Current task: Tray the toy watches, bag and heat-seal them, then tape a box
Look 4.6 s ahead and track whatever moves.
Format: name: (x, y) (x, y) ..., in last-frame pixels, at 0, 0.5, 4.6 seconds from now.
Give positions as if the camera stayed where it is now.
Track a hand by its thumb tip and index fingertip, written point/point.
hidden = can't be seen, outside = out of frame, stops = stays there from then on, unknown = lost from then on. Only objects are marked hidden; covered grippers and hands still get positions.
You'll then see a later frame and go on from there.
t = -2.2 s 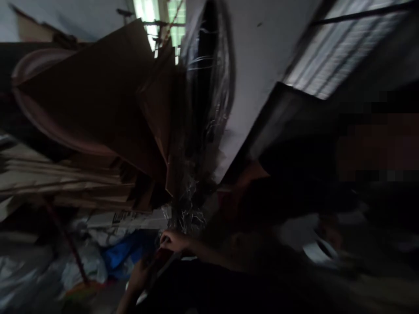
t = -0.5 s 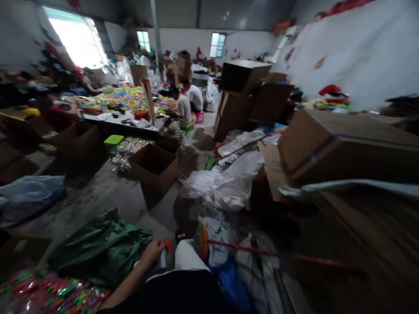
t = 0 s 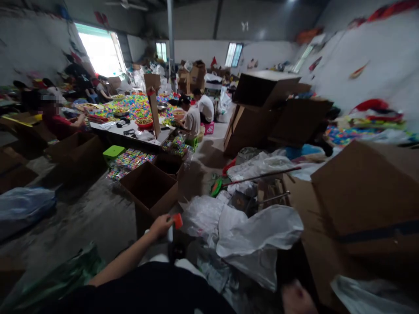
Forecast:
orange tape dispenser: (175, 222) (167, 170) (239, 77)
left hand: (172, 217)/(172, 221) (164, 167)/(163, 171) (240, 76)/(239, 77)

